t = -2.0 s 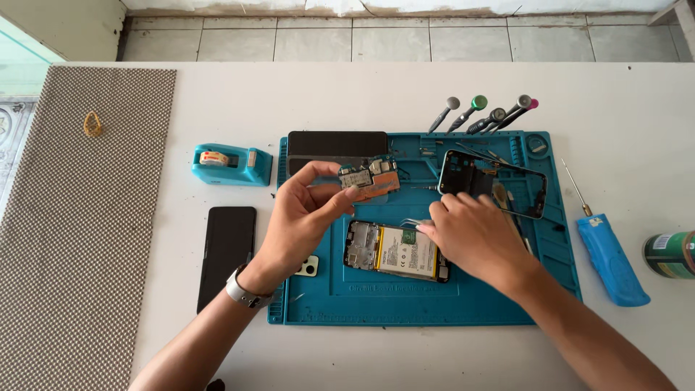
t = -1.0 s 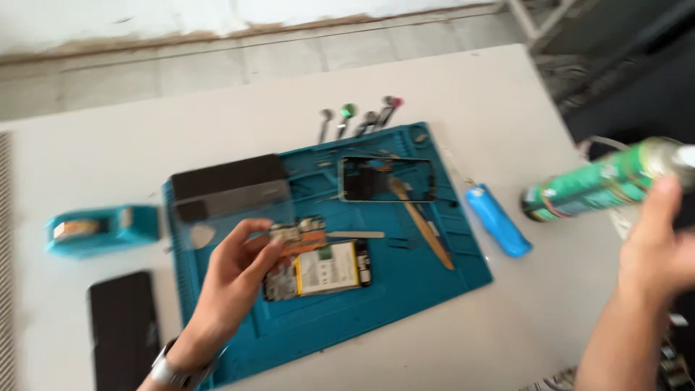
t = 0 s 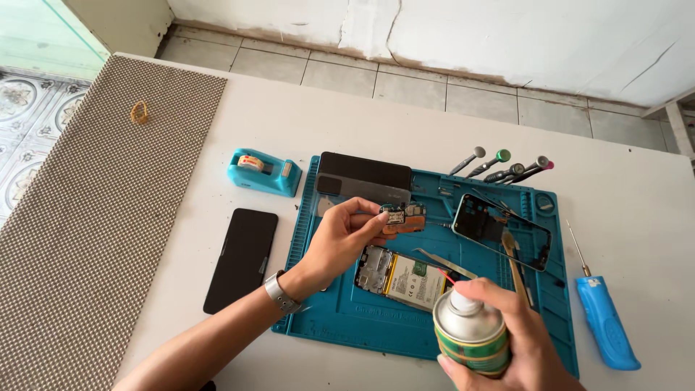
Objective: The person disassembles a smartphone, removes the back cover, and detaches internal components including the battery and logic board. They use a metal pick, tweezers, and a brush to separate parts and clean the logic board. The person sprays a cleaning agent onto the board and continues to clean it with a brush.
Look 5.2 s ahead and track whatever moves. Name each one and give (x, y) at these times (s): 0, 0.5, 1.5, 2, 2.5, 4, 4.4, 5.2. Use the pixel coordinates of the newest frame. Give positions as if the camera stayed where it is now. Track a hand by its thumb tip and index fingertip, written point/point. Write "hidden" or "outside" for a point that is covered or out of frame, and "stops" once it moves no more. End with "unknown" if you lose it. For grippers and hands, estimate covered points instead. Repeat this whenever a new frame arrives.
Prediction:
logic board with copper foil: (402, 219) (397, 220) (407, 234) (407, 241) (410, 261) (405, 291) (407, 281) (399, 284)
green spray can: (472, 337) (472, 340) (694, 322) (690, 315) (685, 309) (637, 303) stops
thin blue-handled brush: hidden hidden hidden hidden hidden (497, 286) (478, 287) (441, 288)
left hand: (383, 218)/(385, 218) (379, 219)/(380, 221) (388, 229)/(387, 227) (389, 233)/(392, 225) (394, 259)/(396, 241) (391, 307)/(392, 269) (400, 312)/(407, 260) (396, 301)/(396, 279)
right hand: (448, 359)/(465, 287) (445, 359)/(465, 288) (652, 364)/(694, 320) unknown

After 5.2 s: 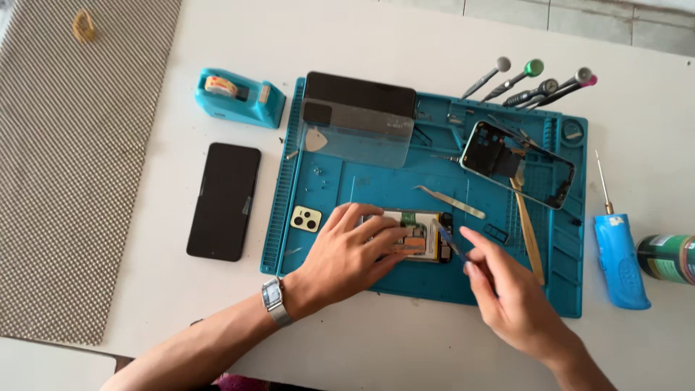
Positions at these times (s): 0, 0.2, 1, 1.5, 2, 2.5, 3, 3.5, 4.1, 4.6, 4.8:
logic board with copper foil: (406, 241) (408, 239) (413, 241) (414, 235) (396, 231) (404, 249) (413, 221) (416, 209) stops
thin blue-handled brush: (453, 245) (446, 243) (494, 247) (498, 235) (440, 268) (425, 261) (435, 232) (437, 218) (435, 219) (435, 213) (434, 213)
left hand: (402, 260)/(403, 236) (401, 259)/(402, 241) (402, 263)/(412, 233) (402, 260)/(418, 235) (396, 246)/(394, 232) (404, 254)/(410, 251) (414, 226)/(421, 219) (419, 218)/(423, 213) stops
right hand: (470, 271)/(464, 235) (461, 274)/(446, 252) (482, 263)/(490, 238) (496, 251)/(519, 218) (455, 286)/(446, 257) (441, 278)/(431, 254) (449, 250)/(442, 229) (446, 235)/(443, 216) (443, 232)/(441, 214) stops

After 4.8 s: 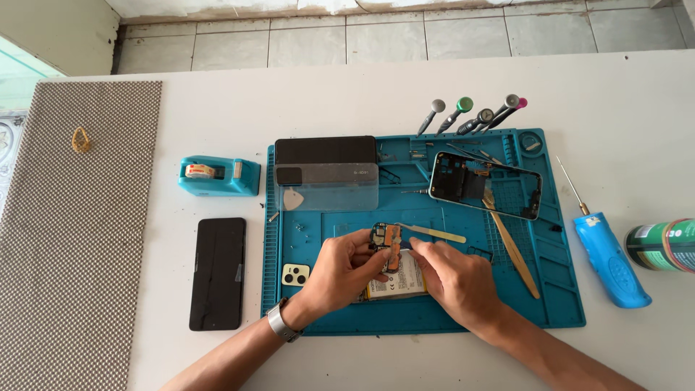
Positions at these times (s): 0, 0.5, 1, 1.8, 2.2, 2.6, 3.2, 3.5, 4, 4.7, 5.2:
thin blue-handled brush: (406, 245) (428, 236) (419, 254) (404, 249) (398, 247) (396, 244) (400, 236) (402, 232) (406, 224) (450, 229) (443, 221)
left hand: (390, 254)/(395, 247) (390, 259)/(396, 246) (388, 255)/(392, 239) (375, 240)/(388, 236) (384, 250)/(377, 255) (386, 250)/(373, 259) (385, 247)/(379, 254) (385, 250)/(381, 256) (381, 244)/(384, 238) (380, 248)/(380, 241) (383, 250)/(382, 239)
right hand: (416, 258)/(414, 243) (425, 243)/(426, 230) (417, 259)/(418, 241) (418, 265)/(409, 246) (420, 263)/(403, 244) (421, 266)/(401, 242) (420, 262)/(400, 237) (419, 262)/(400, 236) (424, 250)/(416, 223) (444, 234)/(439, 217) (442, 238)/(449, 195)

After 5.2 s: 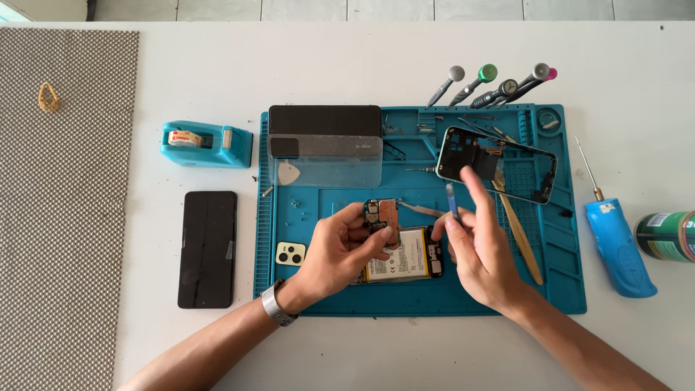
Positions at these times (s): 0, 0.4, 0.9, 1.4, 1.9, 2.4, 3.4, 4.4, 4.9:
logic board with copper foil: (382, 223) (383, 223) (392, 238) (392, 238) (391, 240) (392, 239) (390, 238) (388, 231) (388, 229)
thin blue-handled brush: (453, 206) (466, 261) (465, 234) stops
left hand: (387, 236)/(386, 223) (381, 229)/(389, 226) (390, 236)/(379, 248) (390, 236)/(382, 247) (390, 237)/(381, 248) (391, 235)/(375, 250) (389, 235)/(380, 247) (387, 228)/(389, 236) (388, 226)/(388, 233)
right hand: (450, 225)/(461, 178) (454, 240)/(437, 229) (431, 238)/(424, 232) (428, 233)/(420, 227) (426, 240)/(420, 238) (430, 236)/(422, 231) (424, 246)/(418, 244) stops

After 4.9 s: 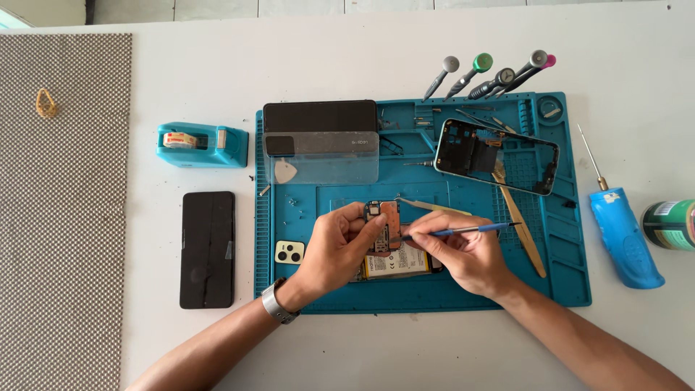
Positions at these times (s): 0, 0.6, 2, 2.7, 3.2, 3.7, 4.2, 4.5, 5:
logic board with copper foil: (383, 226) (383, 227) (388, 235) stops
thin blue-handled brush: (458, 230) (457, 234) (456, 222) (465, 215) stops
left hand: (383, 223)/(384, 230) (383, 224)/(383, 232) (386, 233)/(383, 240) (390, 238)/(382, 249) (391, 239)/(383, 249) (390, 238)/(381, 249) (391, 238)/(383, 248) (389, 236)/(386, 243) (389, 236)/(385, 242)
right hand: (419, 239)/(413, 237) (418, 241)/(411, 239) (422, 231)/(414, 227) (436, 218)/(425, 216) (435, 219)/(424, 218) (436, 218)/(427, 213) (431, 225)/(422, 221) (432, 222)/(423, 219) (435, 219)/(427, 214)

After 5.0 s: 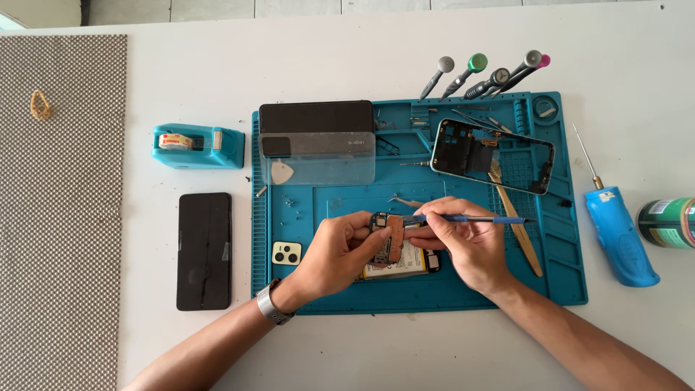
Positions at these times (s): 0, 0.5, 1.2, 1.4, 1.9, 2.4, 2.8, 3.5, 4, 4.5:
thin blue-handled brush: (465, 219) (465, 219) (461, 219) (459, 222) (457, 224) (455, 223) (457, 225) (456, 225) (454, 229) (462, 252)
left hand: (387, 236)/(384, 243) (388, 236)/(380, 247) (386, 236)/(382, 245) (383, 232)/(386, 237) (382, 229)/(383, 235) (379, 226)/(382, 233) (380, 229)/(384, 234) (378, 225)/(378, 234) (377, 223)/(380, 233) (383, 235)/(378, 246)
right hand: (433, 219)/(425, 215) (432, 221)/(424, 216) (428, 222)/(422, 222) (422, 230)/(416, 230) (418, 235)/(413, 234) (421, 232)/(415, 232) (421, 235)/(418, 236) (420, 236)/(416, 236) (418, 242)/(414, 242) (407, 268)/(450, 246)

